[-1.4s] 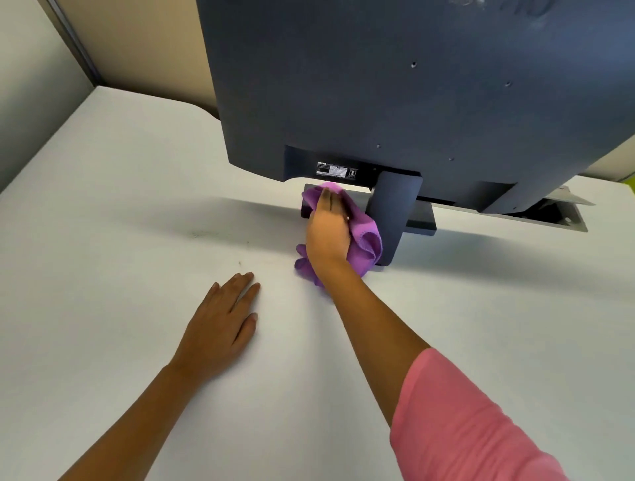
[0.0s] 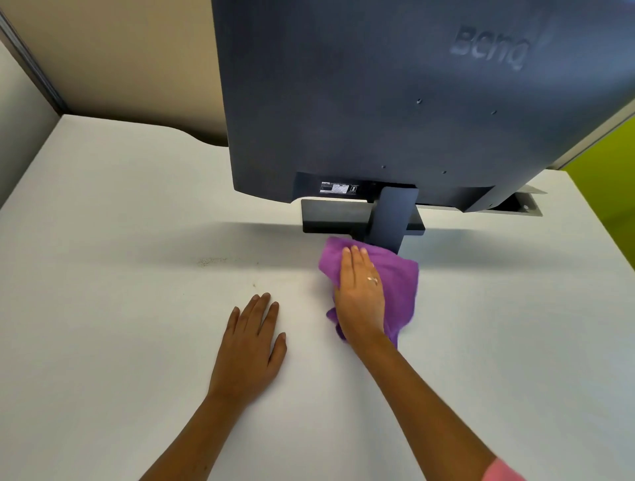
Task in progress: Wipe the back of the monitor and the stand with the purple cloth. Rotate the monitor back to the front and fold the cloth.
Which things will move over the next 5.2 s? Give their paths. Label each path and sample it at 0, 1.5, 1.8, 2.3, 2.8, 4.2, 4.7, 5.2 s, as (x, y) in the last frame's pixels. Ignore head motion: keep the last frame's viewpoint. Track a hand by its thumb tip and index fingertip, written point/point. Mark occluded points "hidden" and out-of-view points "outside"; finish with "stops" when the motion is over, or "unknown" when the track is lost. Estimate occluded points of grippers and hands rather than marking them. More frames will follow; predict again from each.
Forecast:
purple cloth: (382, 283) (383, 248) (409, 282) (393, 250) (419, 292) hidden (476, 286) hidden
right hand: (332, 296)/(350, 255) (387, 223)/(391, 212) (370, 266)/(370, 259) (383, 225)/(384, 224) (387, 277)/(385, 264) unknown

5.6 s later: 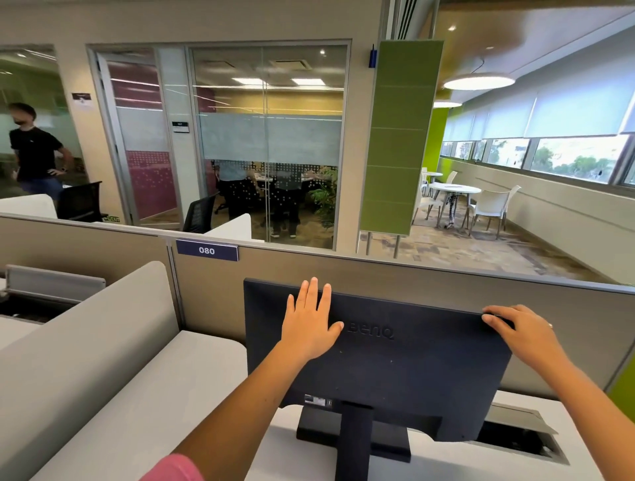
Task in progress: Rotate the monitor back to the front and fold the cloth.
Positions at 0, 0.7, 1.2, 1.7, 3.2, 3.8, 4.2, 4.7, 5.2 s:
black BenQ monitor: (367, 362) (399, 390) (410, 411) (415, 408) (374, 411) (325, 412) (290, 410) (328, 393) (339, 385)
left hand: (340, 318)/(325, 282) (378, 323)/(366, 294) (482, 420)/(457, 362) outside/(530, 398) outside outside/(317, 447) (172, 406)/(197, 378) (201, 354)/(217, 334) (261, 324)/(266, 305)
right hand: (484, 316)/(482, 314) (528, 368)/(528, 361) (530, 412)/(549, 419) (530, 396)/(536, 415) (394, 340)/(366, 334) (343, 353)/(334, 330) (312, 352)/(318, 331) (319, 340)/(336, 325) (327, 326)/(337, 315)

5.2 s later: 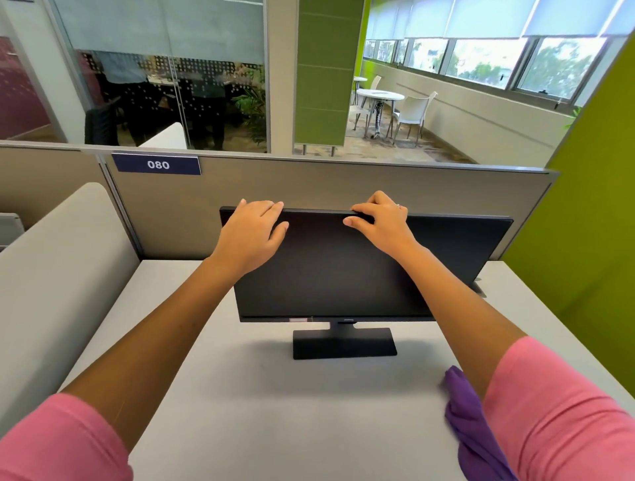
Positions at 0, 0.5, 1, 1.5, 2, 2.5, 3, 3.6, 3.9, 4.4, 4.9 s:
purple cloth: (474, 428) (474, 428) (474, 428) (478, 425) (411, 400) (375, 381) (380, 378) (386, 363) (392, 357) (431, 382) (468, 391)
left hand: (282, 223)/(278, 206) (279, 226)/(274, 209) (303, 319)/(297, 288) (333, 456)/(330, 432) (386, 373)/(382, 375) (393, 339)/(397, 339) (344, 370)/(325, 368) (293, 329)/(295, 331) (326, 313)/(323, 313) (409, 309)/(413, 310) (424, 364)/(418, 362)
right hand: (346, 217)/(349, 208) (347, 215)/(347, 209) (437, 307)/(435, 289) (464, 431)/(469, 405) (418, 436)/(414, 394) (394, 377)/(392, 348) (417, 331)/(414, 326) (475, 325)/(471, 321) (457, 313)/(451, 314) (414, 337)/(406, 333) (497, 355)/(489, 349)

